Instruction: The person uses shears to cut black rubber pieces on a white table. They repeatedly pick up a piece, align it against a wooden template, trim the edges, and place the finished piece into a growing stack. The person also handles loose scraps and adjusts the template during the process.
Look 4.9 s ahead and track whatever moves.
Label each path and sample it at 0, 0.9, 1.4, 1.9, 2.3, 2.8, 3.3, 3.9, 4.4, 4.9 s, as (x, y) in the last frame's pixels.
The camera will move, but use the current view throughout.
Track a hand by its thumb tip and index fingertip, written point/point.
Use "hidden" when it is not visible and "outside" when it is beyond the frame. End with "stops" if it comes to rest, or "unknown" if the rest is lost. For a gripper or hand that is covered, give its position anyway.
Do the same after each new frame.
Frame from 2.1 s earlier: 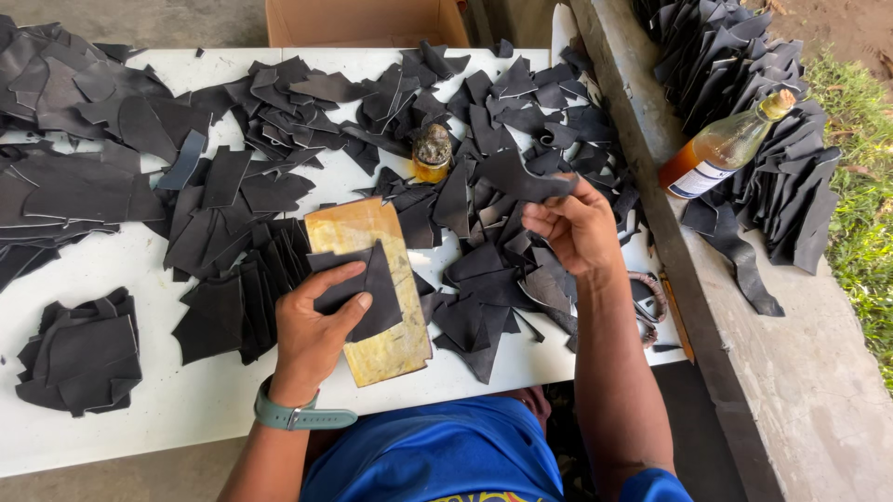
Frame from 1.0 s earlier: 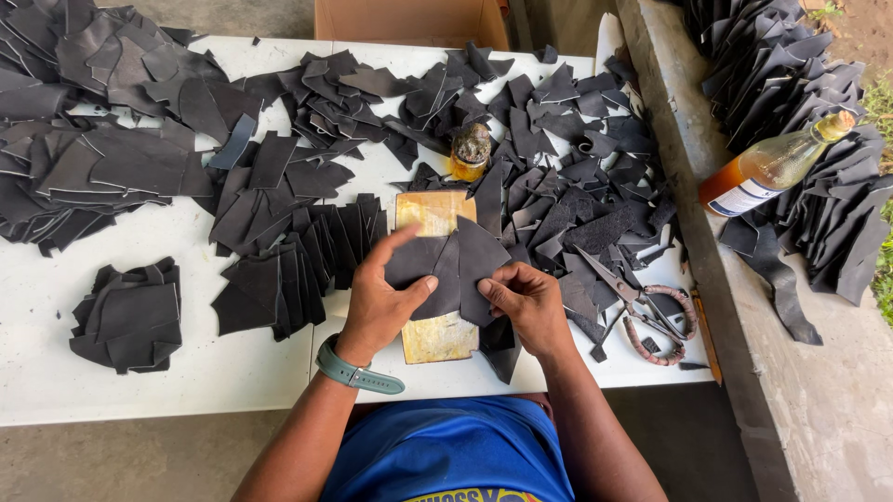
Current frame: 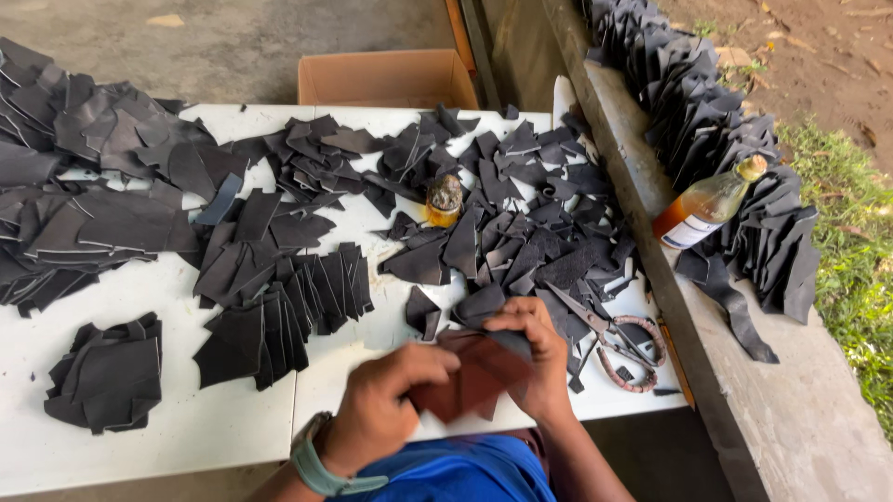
yellow and red template board: (467, 376) (369, 338) (362, 337) (365, 343) (363, 344) (360, 344) (399, 327) (426, 324) stops
shears with wrapped handles: (604, 328) (605, 326) (642, 329) (646, 338) stops
black rubber patch with diagonal seam: (505, 339) (361, 337) (355, 336) (357, 341) (355, 342) (353, 341) (391, 325) (412, 320) stops
triangular black rubber piece: (480, 305) (496, 323) (496, 323) (496, 323) (496, 323) hidden hidden hidden hidden hidden
rectangular black rubber strip: hidden hidden hidden hidden hidden (550, 247) (558, 264) (491, 317) stops
left hand: (439, 373)/(441, 362) (371, 340)/(356, 308) (365, 342)/(352, 309) (368, 347)/(355, 316) (366, 348)/(351, 315) (364, 345)/(350, 314) (400, 327)/(388, 303) (421, 324)/(413, 290) (428, 327)/(421, 292) (427, 327)/(421, 291)
right hand: (478, 353)/(490, 330) (609, 351)/(619, 317) (632, 350)/(652, 330) (542, 276)/(582, 234) (463, 357)/(433, 308) (570, 260)/(563, 231) (573, 266)/(572, 259) (505, 313)/(505, 310) (495, 321)/(493, 310) (498, 319)/(497, 302)

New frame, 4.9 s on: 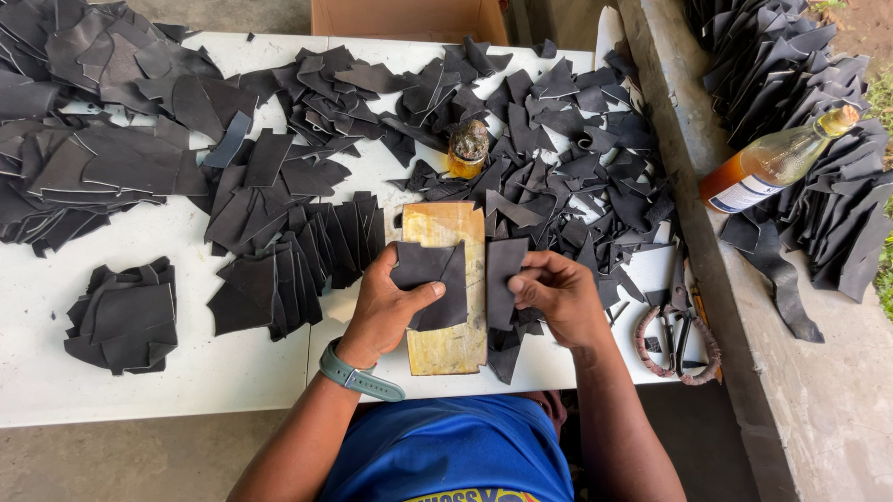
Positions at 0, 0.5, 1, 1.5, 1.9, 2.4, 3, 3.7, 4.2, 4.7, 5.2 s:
yellow and red template board: (445, 287) (451, 291) (451, 292) (454, 292) (449, 297) (449, 297) (449, 297) (449, 297) (457, 292) (467, 295) (474, 293)
black rubber patch with diagonal seam: (430, 283) (437, 289) (437, 289) (440, 288) (442, 290) (446, 306) (437, 317) (214, 286) (146, 308) hidden hidden
rectangular black rubber strip: (504, 282) (490, 287) (490, 287) (490, 286) (480, 288) (473, 317) (452, 319) (228, 286) (159, 309) hidden hidden
notched black rubber patch: hidden hidden hidden hidden hidden hidden hidden hidden hidden (119, 313) (433, 288)
left hand: (441, 287)/(435, 248) (447, 291)/(441, 255) (449, 291)/(442, 256) (449, 287)/(419, 239) (443, 287)/(423, 261) (450, 293)/(441, 271) (444, 304)/(430, 277) (227, 286)/(209, 261) (156, 303)/(110, 290) (89, 312)/(60, 306) (407, 277)/(400, 266)
right hand: (517, 281)/(517, 263) (499, 284)/(498, 269) (498, 284)/(497, 268) (494, 284)/(494, 272) (487, 287)/(488, 276) (480, 307)/(480, 286) (469, 311)/(461, 301) (412, 341)/(405, 300) (456, 311)/(483, 247) (471, 289)/(500, 239) (497, 274)/(493, 263)

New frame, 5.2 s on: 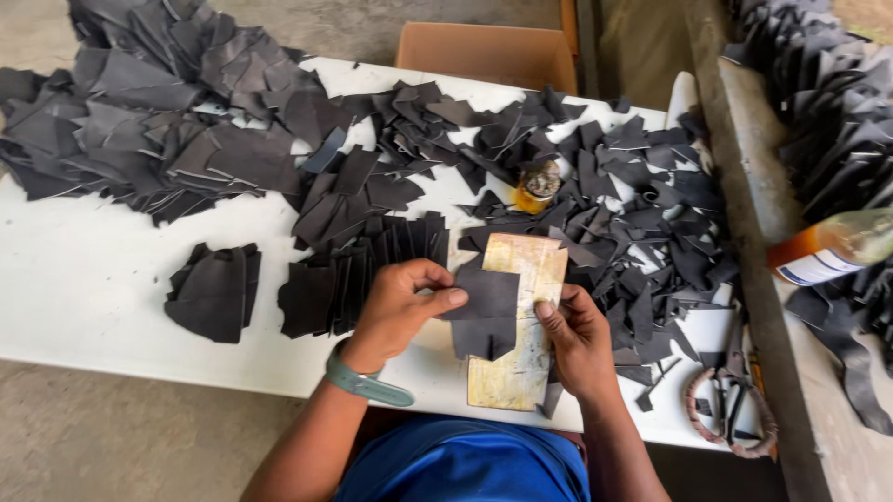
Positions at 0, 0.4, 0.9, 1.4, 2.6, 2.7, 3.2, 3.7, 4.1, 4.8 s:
yellow and red template board: (516, 322) (527, 320) (520, 304) (516, 306) (412, 272) (409, 275) (425, 279) (463, 293) (507, 302) (512, 301)
notched black rubber patch: (483, 310) (512, 308) (508, 299) (505, 301) (402, 268) (400, 270) (412, 275) (448, 283) (493, 293) (496, 295)
angular black rubber scrap: hidden hidden hidden hidden hidden hidden hidden (609, 310) (595, 310) (570, 308)
left hand: (461, 296)/(454, 285) (494, 293)/(484, 285) (493, 283)/(481, 282) (489, 285)/(477, 282) (426, 313)/(412, 257) (423, 315)/(409, 261) (430, 314)/(425, 268) (462, 323)/(463, 280) (504, 332)/(511, 287) (510, 332)/(513, 289)
right hand: (543, 306)/(539, 295) (557, 303)/(552, 291) (517, 324)/(556, 268) (543, 320)/(534, 295) (704, 349)/(716, 333) (663, 363)/(666, 349) (561, 341)/(557, 307) (629, 314)/(638, 302) (627, 316)/(639, 307) (592, 310)/(607, 299)

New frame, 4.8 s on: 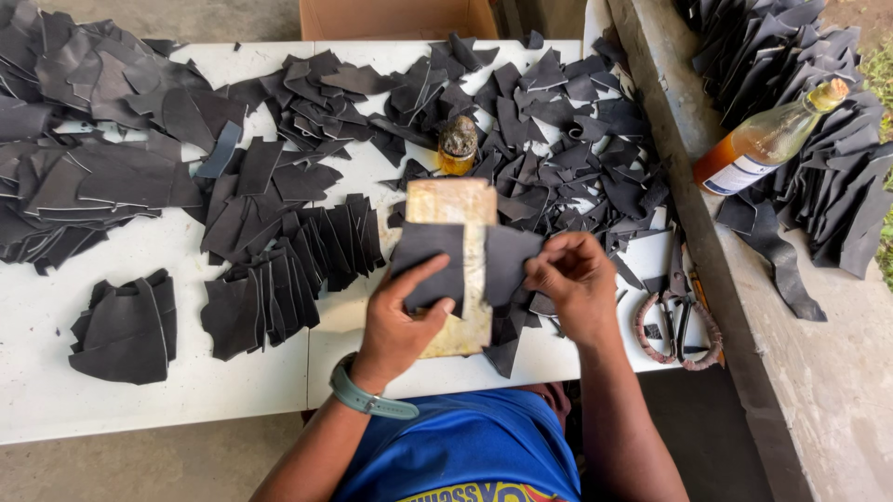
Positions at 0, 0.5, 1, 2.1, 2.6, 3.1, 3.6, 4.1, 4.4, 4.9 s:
yellow and red template board: (451, 268) (349, 263) (330, 258) (383, 267) (381, 272) (362, 271) (363, 271) (389, 266) (369, 269) (335, 264)
notched black rubber patch: (428, 266) (331, 262) (312, 260) (364, 267) (361, 268) (344, 267) (345, 267) (368, 266) (349, 267) (317, 262)
large tapered black rubber piece: hidden hidden hidden (568, 250) (469, 285) (564, 306) (560, 326) stops
wide black rubber scrap: hidden hidden hidden hidden hidden hidden hidden (530, 100) (542, 123) (592, 135)
left hand: (450, 302)/(444, 257) (361, 293)/(347, 252) (345, 292)/(328, 250) (394, 303)/(381, 257) (392, 308)/(378, 261) (373, 305)/(357, 259) (376, 304)/(362, 258) (394, 301)/(381, 255) (377, 300)/(364, 257) (350, 296)/(329, 252)
right hand: (532, 262)/(546, 248) (517, 343)/(516, 320) (500, 354)/(509, 275) (569, 285)/(573, 268) (489, 298)/(490, 290) (583, 316)/(581, 297) (577, 292)/(597, 274) (496, 133)/(531, 101) (544, 150)/(554, 131) (627, 152)/(622, 127)

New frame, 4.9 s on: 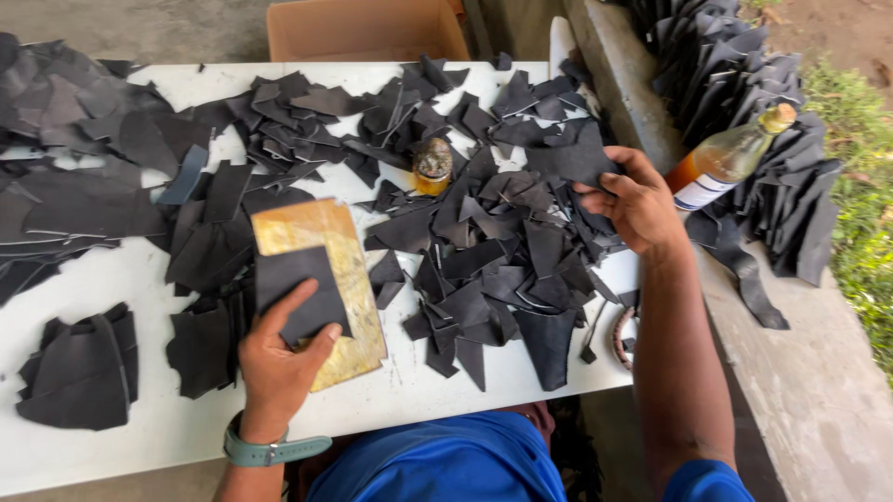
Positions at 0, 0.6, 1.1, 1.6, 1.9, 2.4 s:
yellow and red template board: (320, 294) (290, 291) (354, 294) (360, 297) (415, 296) (423, 296)
notched black rubber patch: (300, 293) (270, 295) (332, 296) (340, 296) (394, 294) (401, 291)
wide black rubber scrap: (572, 160) (566, 251) hidden hidden hidden hidden
narrow tapered black rubber strip: hidden hidden (487, 250) (501, 259) (454, 286) (449, 290)
left hand: (335, 327)/(313, 282) (310, 327)/(285, 283) (363, 329)/(347, 282) (373, 330)/(359, 284) (420, 330)/(410, 282) (425, 330)/(417, 281)
right hand: (606, 177)/(600, 153) (577, 224)/(581, 231) (500, 256)/(504, 243) (519, 256)/(522, 226) (474, 279)/(476, 259) (465, 284)/(467, 272)

